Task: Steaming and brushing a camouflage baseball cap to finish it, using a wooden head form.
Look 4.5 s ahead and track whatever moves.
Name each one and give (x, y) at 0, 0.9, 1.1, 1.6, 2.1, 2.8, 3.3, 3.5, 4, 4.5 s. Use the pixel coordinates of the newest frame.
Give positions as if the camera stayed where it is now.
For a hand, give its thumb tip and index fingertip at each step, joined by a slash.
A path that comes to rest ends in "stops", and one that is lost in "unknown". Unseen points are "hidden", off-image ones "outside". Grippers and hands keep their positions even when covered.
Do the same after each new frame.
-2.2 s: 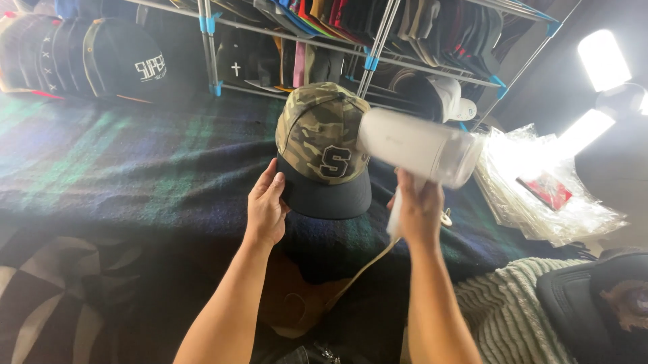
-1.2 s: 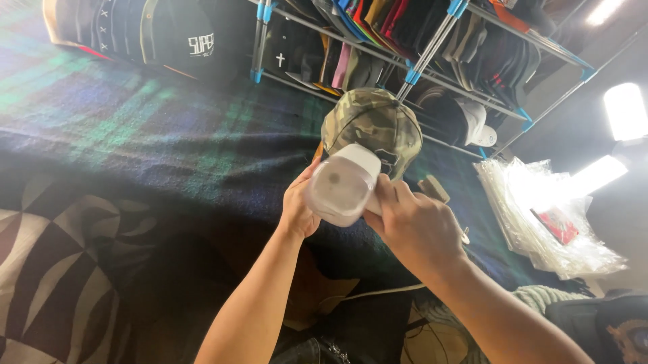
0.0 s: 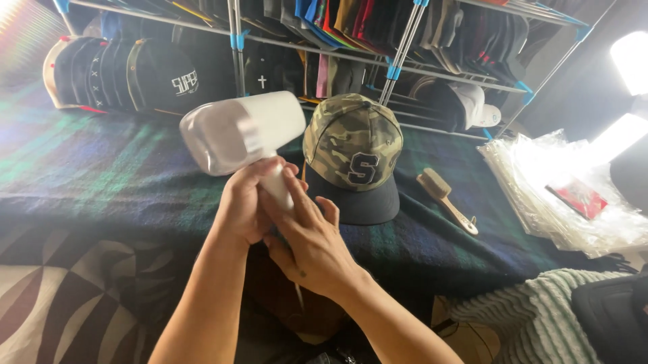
white handheld garment steamer: (248, 136) (297, 64) (267, 108) (264, 129) (279, 104) (329, 150) (425, 93) (433, 105) (436, 184) (426, 151)
left hand: (275, 158)/(291, 157) (300, 90)/(292, 84) (285, 136)/(275, 134) (269, 146)/(264, 156) (289, 120)/(280, 127) (352, 193)/(341, 162) (310, 194)/(278, 188) (319, 199)/(293, 183) (314, 199)/(293, 179) (313, 201)/(293, 180)
right hand: (268, 238)/(266, 195) (397, 122)/(396, 112) (398, 122)/(401, 112) (398, 125)/(400, 114) (393, 122)/(394, 111) (344, 216)/(347, 177) (414, 136)/(428, 123) (422, 150)/(434, 139) (428, 209)/(423, 211) (434, 158)/(423, 174)

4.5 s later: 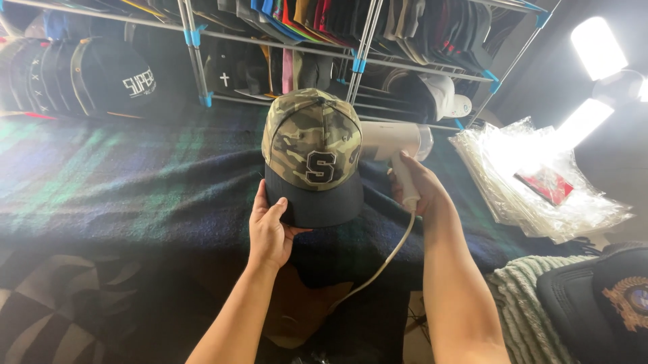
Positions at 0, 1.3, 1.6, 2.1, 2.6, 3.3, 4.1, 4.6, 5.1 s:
white handheld garment steamer: (395, 145) (391, 146) (452, 138) (186, 212) (112, 120) (80, 142) (89, 148) stops
wooden-handled brush: (416, 193) (416, 193) (416, 193) (416, 193) (416, 193) (416, 193) (412, 187) (417, 187) (355, 110)
left hand: (281, 201)/(260, 181) (277, 202)/(259, 181) (258, 219)/(245, 200) (227, 243)/(237, 240) (133, 143)/(125, 143) (119, 157)/(104, 164) (255, 184)/(244, 175) (285, 191)/(263, 170) (276, 192)/(273, 181)
right hand: (403, 152)/(394, 168) (395, 156)/(395, 166) (436, 177)/(438, 174) (240, 262)/(229, 219) (344, 239)/(338, 235) (374, 224)/(370, 219) (420, 196)/(420, 195) (419, 195)/(426, 201) (379, 146)/(379, 129)

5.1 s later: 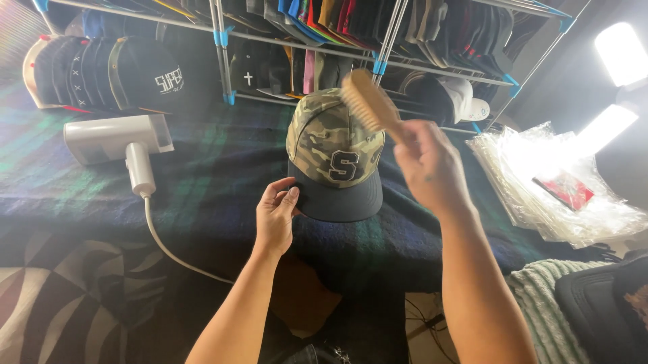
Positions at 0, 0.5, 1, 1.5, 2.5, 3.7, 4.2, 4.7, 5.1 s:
wooden-handled brush: (379, 111) (414, 111) (421, 153) (408, 110) (347, 102) hidden (312, 165) (311, 185) (451, 177)
left hand: (295, 189)/(292, 179) (294, 192)/(294, 184) (292, 191)/(293, 183) (293, 191)/(293, 183) (341, 123)/(334, 93) (280, 96)/(273, 103) (338, 191)/(317, 175) (270, 204)/(299, 190) (296, 205)/(292, 190)
right hand: (400, 147)/(400, 130) (426, 138)/(424, 131) (423, 181)/(427, 167) (420, 129)/(421, 131) (355, 187)/(361, 174) (385, 195)/(387, 191) (334, 223)/(336, 184) (329, 208)/(324, 188) (458, 203)/(461, 187)

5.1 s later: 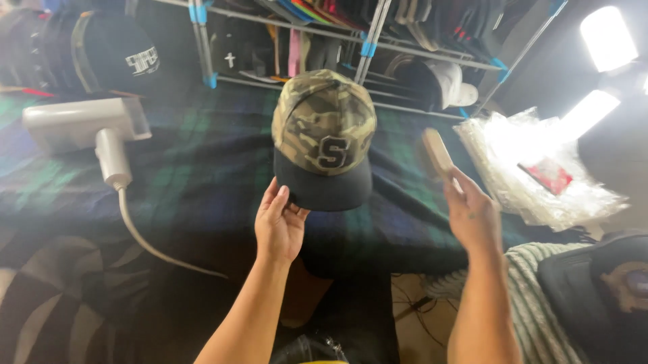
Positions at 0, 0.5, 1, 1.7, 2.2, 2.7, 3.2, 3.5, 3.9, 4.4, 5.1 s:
camouflage baseball cap with S logo: (323, 141) (323, 141) (323, 141) (323, 141) (329, 120) (324, 118) (332, 97) (337, 98) (337, 116) (330, 106) (329, 144)
wooden-handled brush: (441, 162) (366, 73) (449, 168) (442, 178) stops
left hand: (285, 191)/(281, 176) (288, 187)/(285, 171) (289, 186)/(286, 171) (272, 118)/(276, 119) (279, 105)/(285, 109) (276, 105)/(275, 108) (281, 83)/(281, 83) (275, 94)/(271, 80) (265, 128)/(265, 107) (305, 183)/(299, 103) (316, 187)/(302, 142)
right hand: (447, 188)/(451, 172) (381, 87)/(382, 83) (453, 189)/(455, 178) (386, 126)/(372, 139) (379, 113)/(379, 116) (372, 119)/(366, 119) (372, 110)/(370, 102) (385, 120)/(391, 103) (383, 169)/(401, 105) (375, 174)/(389, 111) (363, 198)/(370, 147)

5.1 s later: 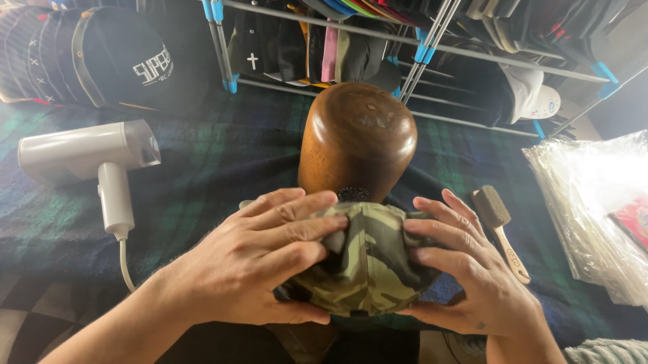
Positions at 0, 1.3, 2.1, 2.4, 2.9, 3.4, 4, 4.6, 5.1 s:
camouflage baseball cap with S logo: (356, 258) (361, 255) (375, 242) (364, 262) (353, 252) (340, 250) (349, 252) (355, 261) (301, 259)
left hand: (333, 321)/(318, 255) (302, 256)/(313, 254) (285, 204)/(292, 201) (278, 187)/(294, 187) (285, 217)/(290, 211) (261, 208)/(298, 206) (263, 205)/(296, 208) (274, 201)/(284, 201) (189, 216)/(207, 222)
right hand: (400, 311)/(416, 255) (435, 265)/(420, 238) (499, 234)/(474, 245) (431, 227)/(440, 207) (441, 235)/(429, 220) (431, 240)/(417, 224) (442, 276)/(424, 260) (424, 250)/(404, 236) (368, 223)/(346, 215)

